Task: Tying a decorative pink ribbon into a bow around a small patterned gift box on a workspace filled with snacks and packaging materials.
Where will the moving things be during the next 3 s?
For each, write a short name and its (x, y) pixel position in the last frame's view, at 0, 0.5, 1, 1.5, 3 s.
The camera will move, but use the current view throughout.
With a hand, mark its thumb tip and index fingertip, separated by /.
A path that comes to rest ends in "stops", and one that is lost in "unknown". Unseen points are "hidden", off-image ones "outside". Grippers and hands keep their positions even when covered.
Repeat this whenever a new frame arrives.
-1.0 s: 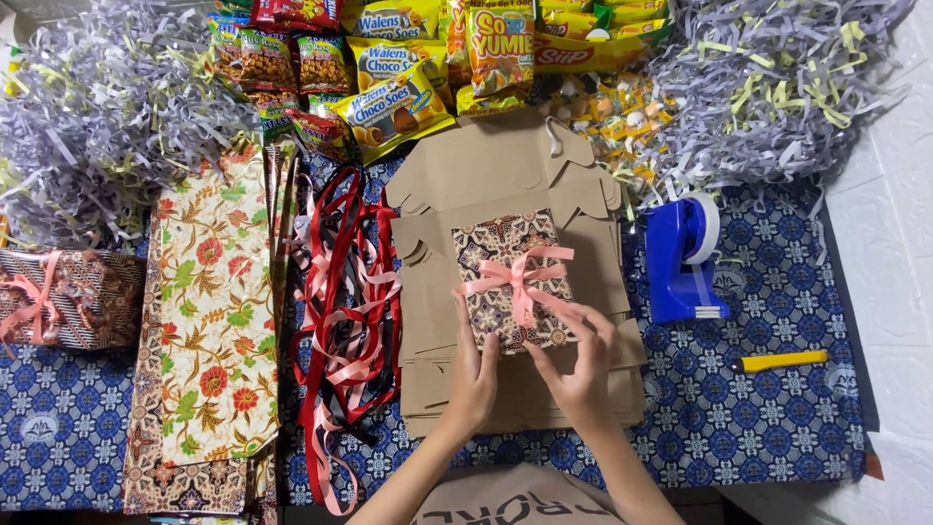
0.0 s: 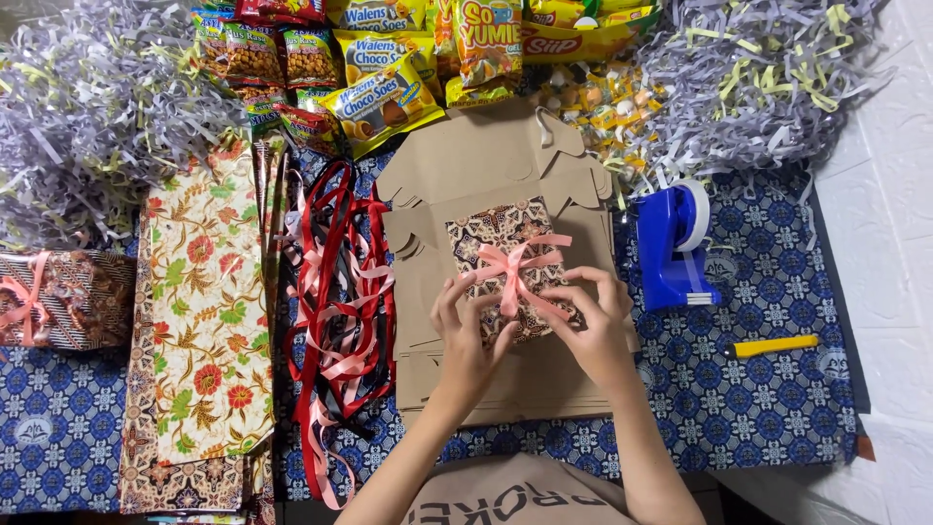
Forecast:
patterned gift box: (506, 271) (506, 271) (506, 271) (506, 271) (511, 246)
pink ribbon bow: (512, 268) (512, 269) (511, 270) (511, 271) (512, 239)
left hand: (518, 323)/(499, 300) (514, 316)/(502, 307) (501, 307)/(487, 308) (491, 311)/(482, 305) (472, 324)/(453, 269)
right hand: (538, 310)/(548, 296) (561, 281)/(573, 285) (568, 273)/(575, 277) (573, 273)/(578, 270) (566, 297)/(576, 265)

